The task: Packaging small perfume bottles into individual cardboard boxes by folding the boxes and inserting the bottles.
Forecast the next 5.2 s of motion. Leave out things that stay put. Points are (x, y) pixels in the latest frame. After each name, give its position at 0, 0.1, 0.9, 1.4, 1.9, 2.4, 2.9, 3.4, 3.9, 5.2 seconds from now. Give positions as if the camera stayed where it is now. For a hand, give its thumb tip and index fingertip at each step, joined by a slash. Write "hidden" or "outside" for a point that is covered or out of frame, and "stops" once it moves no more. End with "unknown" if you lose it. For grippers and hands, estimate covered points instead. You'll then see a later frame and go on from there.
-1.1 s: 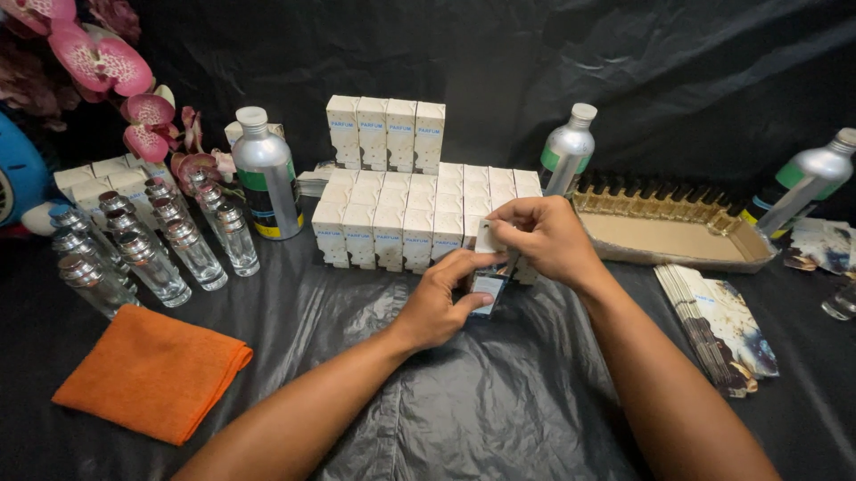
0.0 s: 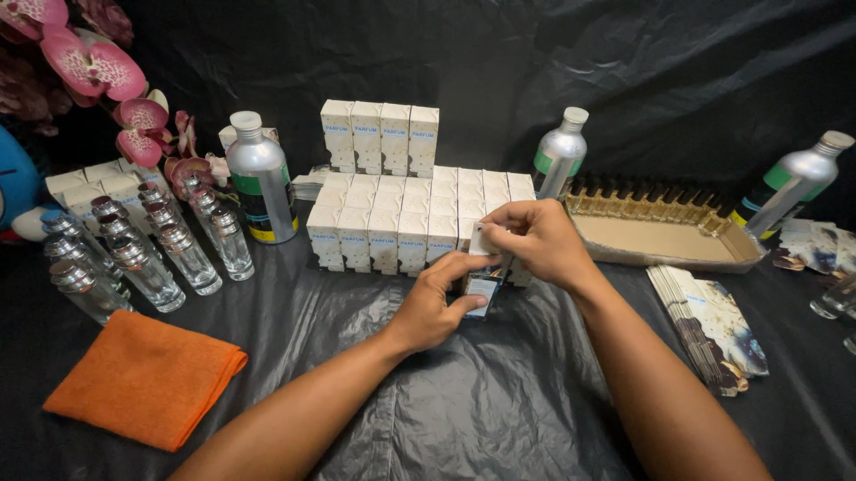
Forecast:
assembled white perfume box: (481, 279) (482, 279) (481, 280) (481, 280) (481, 279) (483, 280) (479, 284) (477, 284) (492, 294) (454, 138)
left hand: (488, 297)/(499, 258) (489, 296)/(499, 256) (489, 296)/(493, 257) (490, 296)/(496, 257) (490, 296)/(494, 258) (484, 297)/(475, 254) (485, 296)/(460, 259) (484, 298)/(465, 262) (490, 303)/(480, 269) (437, 135)/(439, 110)
right hand: (490, 229)/(480, 224) (496, 229)/(480, 224) (489, 233)/(479, 224) (490, 230)/(481, 228) (493, 239)/(482, 227) (491, 266)/(487, 248) (482, 281)/(490, 262) (497, 284)/(488, 273) (516, 312)/(504, 280) (459, 128)/(456, 105)

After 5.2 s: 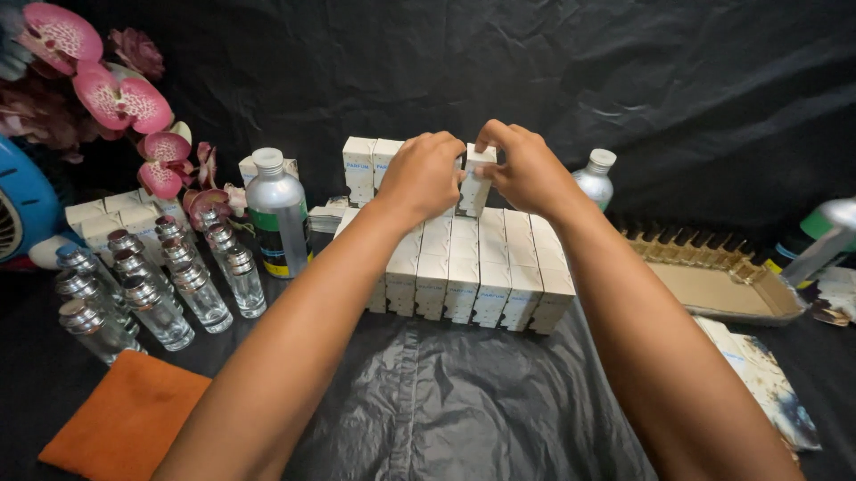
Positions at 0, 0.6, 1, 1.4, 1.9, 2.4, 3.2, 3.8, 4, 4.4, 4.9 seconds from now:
flat printed perfume carton: (768, 387) (768, 387) (768, 387) (768, 387) (786, 412) (774, 407) (766, 305) (545, 252) (519, 251) (501, 265) (507, 274)
left hand: (459, 176)/(461, 151) (460, 171)/(467, 155) (496, 151)/(498, 148) (642, 228)/(641, 224) (741, 373)/(732, 365) (738, 380)/(730, 376) (810, 293)/(723, 264) (554, 232)/(544, 213) (535, 231)/(526, 214) (516, 244)/(511, 231) (522, 257)/(515, 242)
right hand: (481, 170)/(479, 148) (481, 174)/(474, 157) (522, 152)/(511, 148) (667, 239)/(663, 231) (766, 386)/(786, 384) (748, 393)/(771, 396) (721, 319)/(731, 245) (553, 270)/(570, 229) (526, 293)/(536, 251) (530, 254)/(551, 220) (538, 242)/(566, 211)

